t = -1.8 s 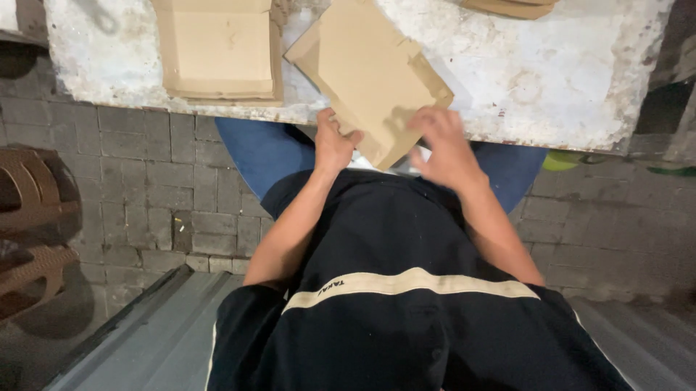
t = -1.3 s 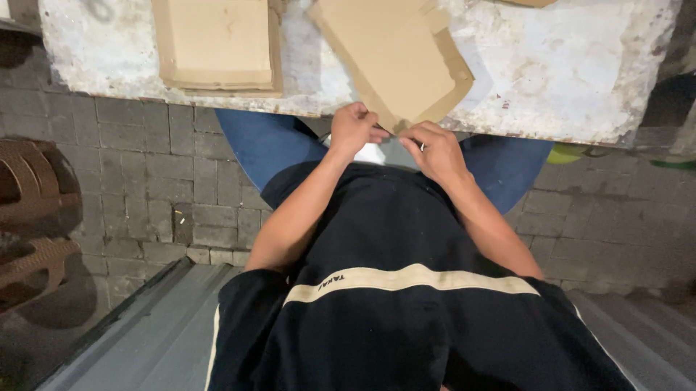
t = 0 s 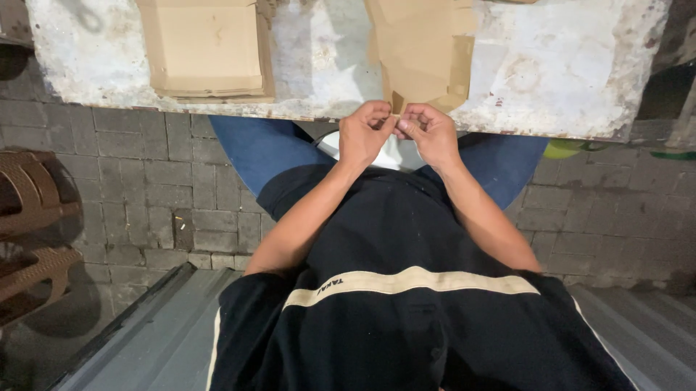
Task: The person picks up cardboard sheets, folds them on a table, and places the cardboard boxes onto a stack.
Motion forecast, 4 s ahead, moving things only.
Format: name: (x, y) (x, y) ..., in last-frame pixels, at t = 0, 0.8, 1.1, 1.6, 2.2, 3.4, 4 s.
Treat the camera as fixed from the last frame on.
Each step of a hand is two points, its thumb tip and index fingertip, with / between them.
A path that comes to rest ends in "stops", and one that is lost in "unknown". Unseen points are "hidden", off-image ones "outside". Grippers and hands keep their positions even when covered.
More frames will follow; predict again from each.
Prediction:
brown cardboard box folded from a sheet: (421, 38) (418, 41) (417, 40) (384, 53) (373, 64) (368, 89) (364, 86)
left hand: (394, 121)/(390, 110) (391, 119)/(380, 105) (391, 120)/(394, 116) (363, 121)/(356, 125) (419, 57)/(403, 69) (405, 112)/(405, 100) (398, 104)/(399, 95)
right hand: (401, 121)/(404, 111) (396, 122)/(398, 108) (398, 122)/(402, 107) (420, 123)/(417, 106) (420, 101)/(417, 74) (413, 102)/(421, 96) (401, 105)/(408, 93)

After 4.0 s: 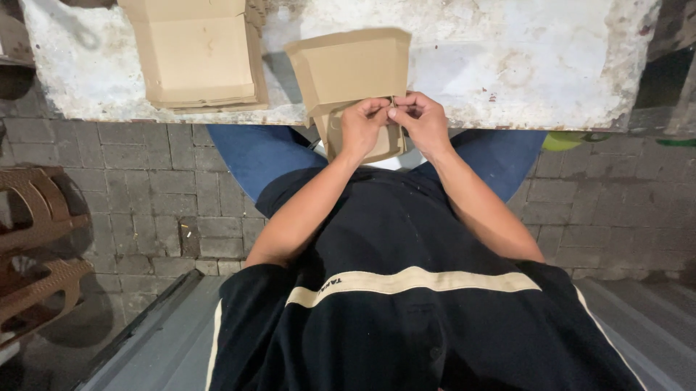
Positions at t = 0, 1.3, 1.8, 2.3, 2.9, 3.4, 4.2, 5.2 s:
brown cardboard box folded from a sheet: (351, 92) (406, 106) (442, 106) (436, 112) (436, 139) (434, 124) (398, 103) (389, 123)
left hand: (386, 109)/(387, 100) (376, 115)/(350, 87) (386, 133)/(368, 104) (376, 125)/(378, 119) (380, 112)/(378, 112) (386, 112)/(387, 111) (390, 118)/(390, 118) (340, 120)/(337, 120)
right hand: (388, 110)/(395, 97) (453, 86)/(461, 84) (391, 100)/(400, 101) (418, 104)/(415, 109) (404, 107)/(394, 107) (419, 114)/(409, 111) (400, 116)/(388, 108) (443, 95)/(430, 82)

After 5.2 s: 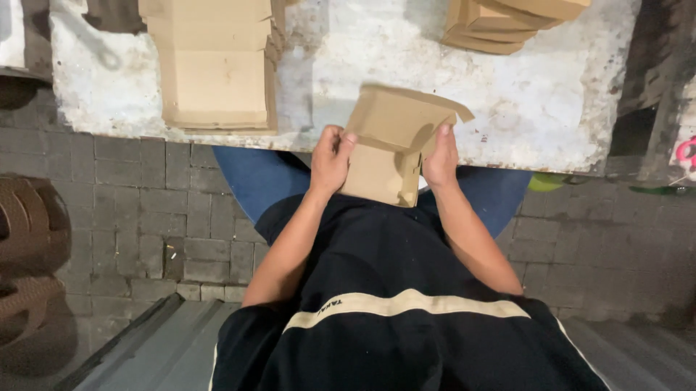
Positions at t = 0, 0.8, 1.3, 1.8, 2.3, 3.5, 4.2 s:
brown cardboard box folded from a sheet: (394, 143) (397, 115) (374, 116) (365, 107) (355, 115) (387, 130) (406, 112)
left hand: (349, 138)/(345, 138) (372, 114)/(344, 89) (402, 151)/(396, 151) (388, 135)/(385, 137) (395, 140)/(397, 136) (347, 112)/(340, 103) (388, 130)/(389, 127)
right hand: (445, 120)/(432, 109) (438, 124)/(448, 113) (395, 147)/(406, 134) (401, 140)/(409, 139) (401, 139)/(406, 135) (436, 114)/(441, 102) (403, 126)/(408, 125)

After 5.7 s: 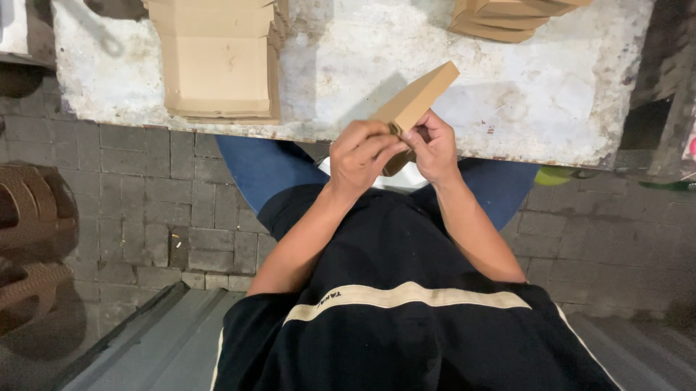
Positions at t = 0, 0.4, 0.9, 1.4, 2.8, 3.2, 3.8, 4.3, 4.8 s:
brown cardboard box folded from a sheet: (411, 111) (408, 116) (396, 98) (371, 80) (362, 93) (362, 91) (364, 93) (363, 88) (358, 98)
left hand: (403, 139)/(399, 134) (401, 141)/(402, 126) (348, 114)/(347, 95) (323, 112)/(313, 91) (367, 124)/(365, 115) (388, 99)/(390, 101) (394, 98)/(392, 102) (396, 114)/(399, 103) (325, 101)/(301, 88)
right hand: (406, 129)/(407, 129) (400, 130)/(399, 134) (457, 108)/(471, 104) (400, 118)/(423, 94) (399, 91)/(404, 90) (395, 105)/(400, 101) (397, 106)/(398, 98) (397, 100)/(399, 100) (394, 106)/(400, 105)

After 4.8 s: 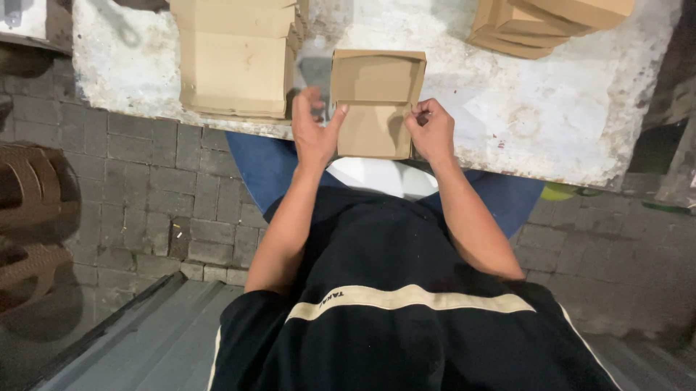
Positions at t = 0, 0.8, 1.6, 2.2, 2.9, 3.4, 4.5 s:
brown cardboard box folded from a sheet: (375, 104) (373, 114) (372, 110) outside outside stops
brown die-cut cardboard sheet with a small hole: (234, 53) (234, 53) (234, 53) (234, 53) (234, 53) (169, 16) hidden
left hand: (342, 106)/(318, 91) (338, 132)/(352, 126) (357, 144)/(351, 130) (361, 122)/(345, 92) (292, 99)/(271, 87) (284, 101)/(276, 96) (329, 107)/(336, 105)
right hand: (410, 114)/(416, 113) (410, 133)/(412, 120) (392, 125)/(406, 106) (598, 35)/(638, 13) outside (434, 160)/(433, 151) (511, 122)/(457, 112)

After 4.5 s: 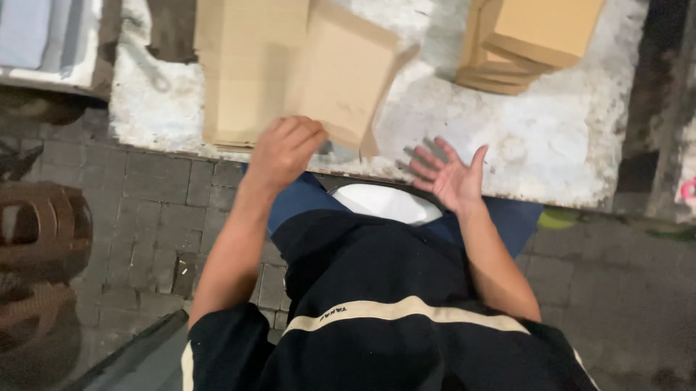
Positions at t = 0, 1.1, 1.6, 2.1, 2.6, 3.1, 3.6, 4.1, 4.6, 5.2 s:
brown die-cut cardboard sheet with a small hole: (346, 76) (395, 155) (397, 119) (382, 110) (371, 117) (370, 117) (362, 118) (367, 132) (362, 130) (367, 123)
left hand: (316, 132)/(323, 131) (354, 96)/(355, 101) (378, 164)/(386, 148) (395, 183)/(393, 185) (389, 171)/(392, 170) (393, 171)/(393, 169) (396, 159)/(399, 159) (359, 177)/(344, 187) (359, 182)/(357, 178) (379, 183)/(370, 173)
right hand: (480, 148)/(434, 142) (403, 170)/(413, 163) (415, 164)/(418, 167) (417, 160)/(416, 156) (402, 166)/(407, 154) (400, 166)/(406, 153) (395, 174)/(404, 170) (432, 155)/(439, 150) (387, 200)/(391, 201) (391, 186)/(392, 181)

